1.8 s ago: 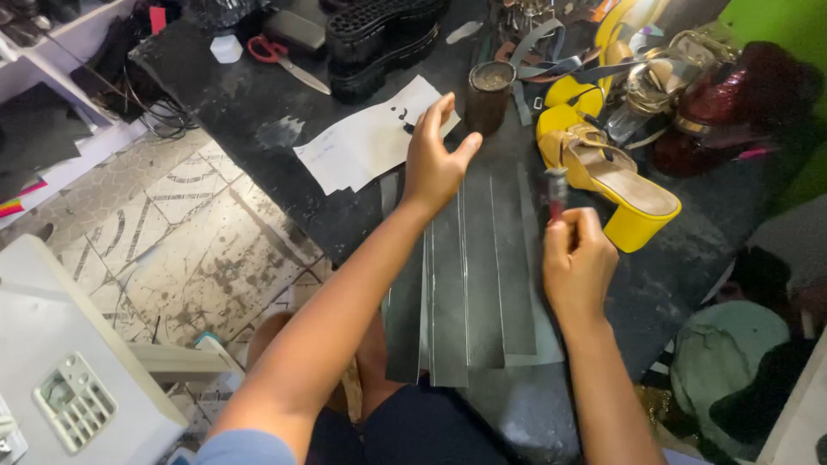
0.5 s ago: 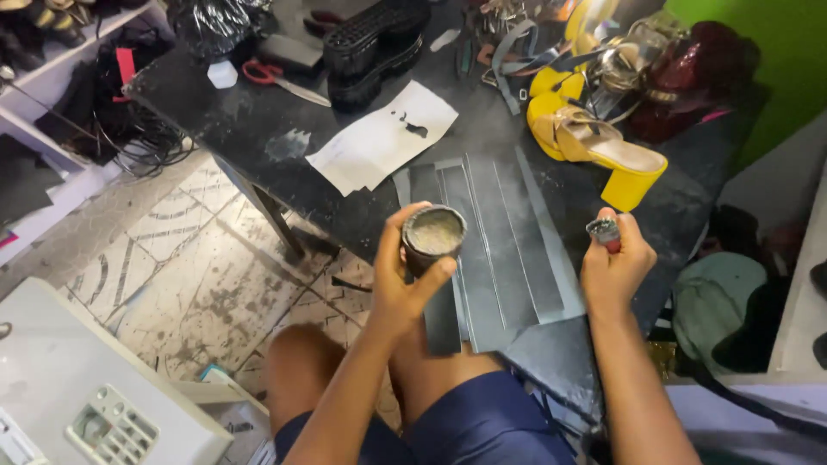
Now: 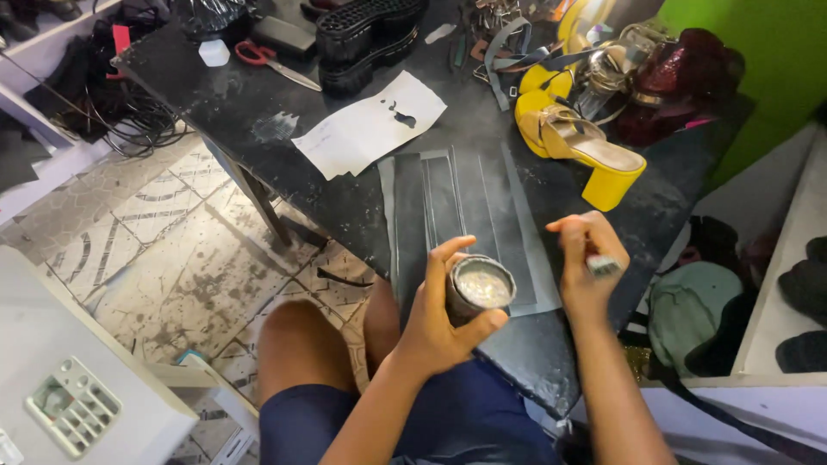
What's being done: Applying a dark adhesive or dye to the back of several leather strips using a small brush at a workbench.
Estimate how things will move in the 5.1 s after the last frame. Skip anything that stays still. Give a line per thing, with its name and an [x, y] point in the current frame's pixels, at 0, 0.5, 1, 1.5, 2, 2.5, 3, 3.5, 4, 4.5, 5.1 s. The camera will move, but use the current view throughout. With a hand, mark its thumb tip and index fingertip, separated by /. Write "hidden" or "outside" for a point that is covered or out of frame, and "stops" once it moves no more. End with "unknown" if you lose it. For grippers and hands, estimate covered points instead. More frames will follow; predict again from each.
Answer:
small glue tin with lid: [479, 291] [501, 314] [495, 324] [478, 315] [490, 328] [492, 332] [494, 329] [507, 325] [520, 318] [511, 306] [463, 277]
red-handled brush: [597, 264] [598, 322] [615, 280] [600, 336] [548, 345] [531, 334] [535, 328] [580, 297] [566, 296] [604, 248] [563, 167]
left hand: [504, 315]/[469, 239] [528, 365]/[486, 260] [525, 370]/[485, 269] [510, 359]/[453, 260] [522, 376]/[469, 267] [524, 376]/[472, 266] [527, 372]/[477, 263] [537, 368]/[498, 259] [545, 365]/[515, 249] [543, 352]/[495, 234] [503, 314]/[419, 200]
right hand: [570, 220]/[555, 232] [540, 293]/[534, 296] [578, 267]/[545, 276] [607, 351]/[617, 318] [547, 343]/[550, 326] [509, 335]/[517, 316] [523, 326]/[526, 315] [591, 264]/[590, 277] [588, 253]/[576, 284] [648, 223]/[634, 269] [612, 187]/[593, 183]

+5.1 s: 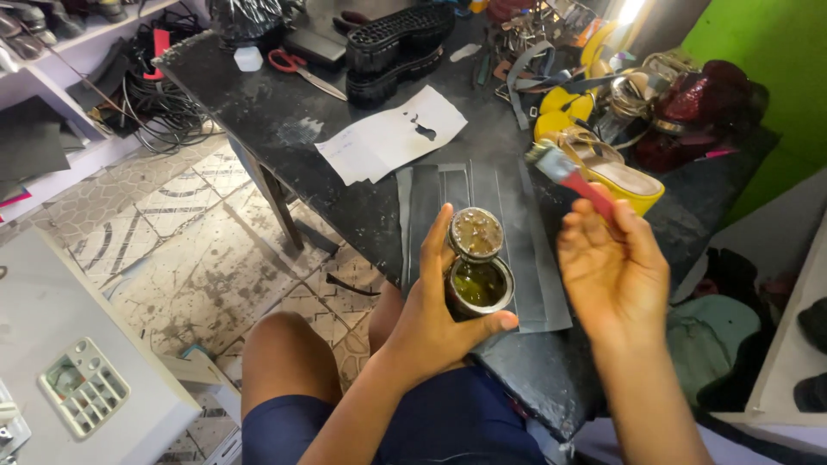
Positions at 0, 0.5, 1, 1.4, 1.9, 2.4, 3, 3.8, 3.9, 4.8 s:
small glue tin with lid: [479, 285] [465, 300] [441, 287] [370, 201] [350, 182] [358, 181] stops
red-handled brush: [581, 186] [484, 170] [449, 212] [551, 170] [566, 195] [567, 231] [594, 222] [692, 202] [687, 203] [559, 193]
leather strip, black with grey back: [423, 226] [423, 226] [423, 226] [423, 226] [423, 226] [421, 249] [448, 247] [498, 262] [496, 263] [498, 246]
stack of black and grey leather strips: [510, 235] [510, 235] [510, 235] [510, 235] [510, 235] [510, 235] [510, 241] [540, 239] stops
left hand: [517, 324]/[441, 208] [494, 341]/[424, 221] [459, 287]/[425, 237] [392, 211]/[350, 177] [378, 197]/[313, 152] [424, 303]/[389, 281] [451, 298]/[422, 270] [551, 384]/[530, 306] [552, 384]/[532, 311] [418, 195]/[444, 208]
right hand: [629, 208]/[610, 203] [510, 200]/[494, 180] [456, 240]/[453, 207] [565, 199]/[550, 181] [571, 215]/[558, 220] [575, 253]/[581, 254] [584, 249]/[600, 247] [676, 221]/[684, 226] [668, 228]/[672, 227] [551, 237]/[537, 233]

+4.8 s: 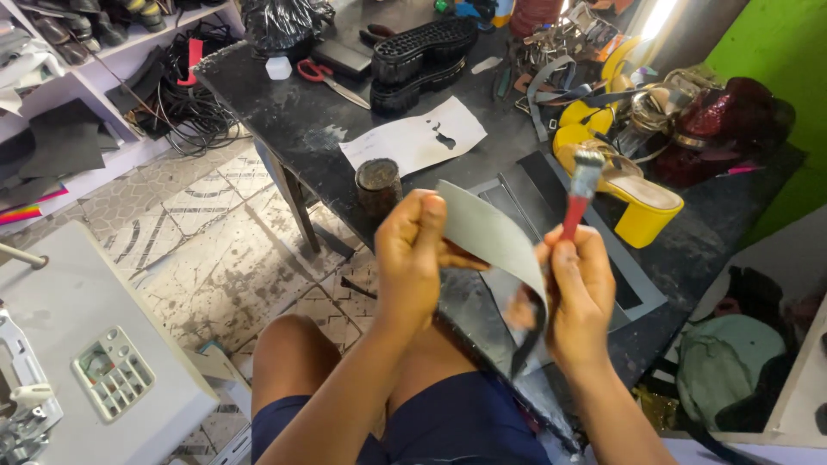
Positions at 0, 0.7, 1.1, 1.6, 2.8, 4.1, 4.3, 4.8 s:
red-handled brush: [576, 204] [547, 293] [514, 215] [423, 206] [412, 219] [428, 189] [414, 205] [409, 215]
leather strip, black with grey back: [513, 253] [475, 307] [470, 311] [466, 310] [467, 311] [461, 307] stops
left hand: [436, 201]/[461, 214] [414, 236]/[404, 218] [429, 264]/[406, 235] [438, 278]/[383, 230] [433, 277]/[367, 242] [433, 277]/[376, 241] [449, 298]/[430, 273] [455, 304]/[451, 296]
right hand: [566, 247]/[552, 242] [552, 322]/[549, 323] [528, 218]/[526, 206] [415, 200]/[422, 204] [408, 233]/[414, 227] [418, 188]/[427, 195] [407, 208]/[411, 203] [405, 231]/[408, 222]

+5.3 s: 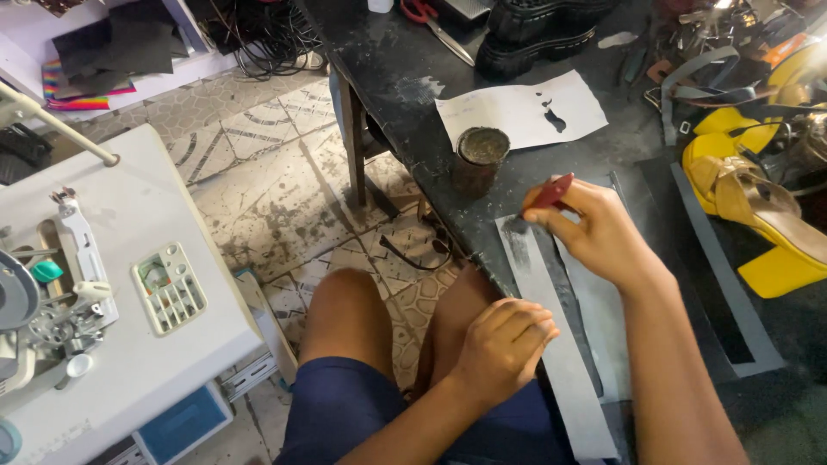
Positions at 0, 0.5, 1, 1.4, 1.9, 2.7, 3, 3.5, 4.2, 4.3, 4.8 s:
red-handled brush: [541, 201] [549, 258] [533, 249] [528, 205] [526, 189] [515, 185] [509, 203] [512, 210] [529, 210] [525, 195] [541, 203]
right hand: [526, 220]/[529, 209] [541, 279]/[542, 271] [530, 253]/[535, 248] [519, 210]/[531, 205] [518, 197]/[528, 192] [503, 195]/[517, 189] [501, 218]/[508, 209] [503, 224]/[509, 216] [518, 221]/[526, 214] [517, 202]/[523, 194] [533, 216]/[540, 210]

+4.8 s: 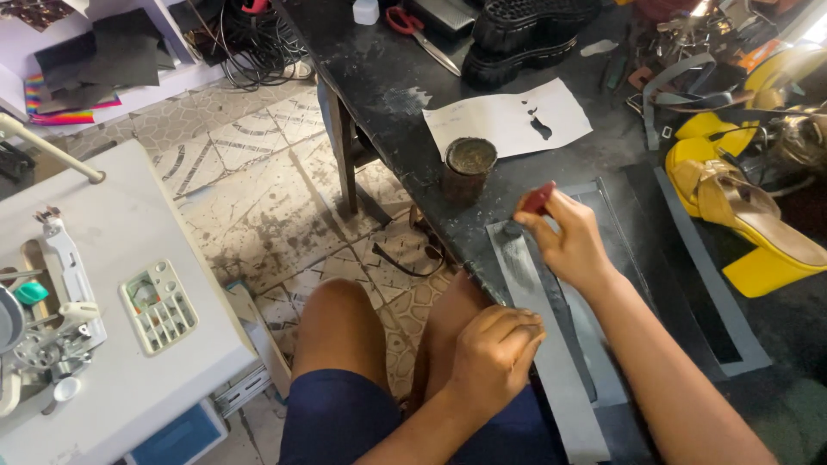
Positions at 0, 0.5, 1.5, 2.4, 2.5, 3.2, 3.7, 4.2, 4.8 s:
red-handled brush: [530, 208] [535, 229] [499, 202] [524, 208] [556, 232] [539, 191] [536, 292] [637, 144] [644, 114]
left hand: [540, 336]/[538, 330] [538, 336]/[538, 330] [574, 399]/[559, 399] [578, 405]/[563, 405] [579, 404]/[567, 399] [579, 404]/[564, 404] [581, 401]/[570, 396] [578, 408]/[565, 398] [492, 173]/[468, 125]
right hand: [522, 220]/[529, 214] [525, 232]/[530, 227] [491, 217]/[499, 209] [517, 218]/[519, 210] [542, 251]/[541, 243] [521, 208]/[525, 201] [535, 309]/[535, 299] [609, 145]/[616, 141] [662, 100]/[654, 105]

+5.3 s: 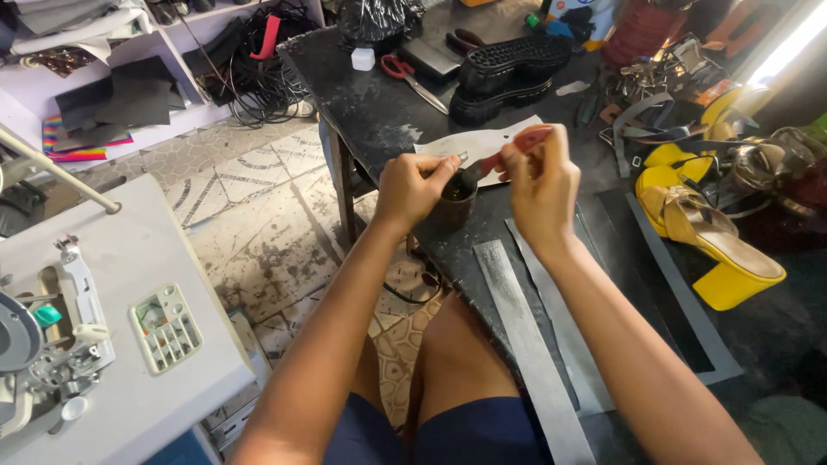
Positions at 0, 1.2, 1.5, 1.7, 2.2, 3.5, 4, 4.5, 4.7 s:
red-handled brush: [504, 155] [472, 146] [473, 166] [500, 122] hidden [517, 324] [500, 259] [524, 273] [488, 245]
left hand: [455, 158]/[449, 164] [450, 148]/[444, 173] [452, 151]/[435, 183] [454, 153]/[448, 173] [467, 196]/[452, 161] [451, 271]/[469, 263] [448, 271]/[466, 264] [451, 269]/[467, 264] [449, 267]/[459, 264]
right hand: [512, 141]/[524, 141] [463, 138]/[482, 132] [464, 140]/[480, 139] [512, 103]/[519, 113] unknown

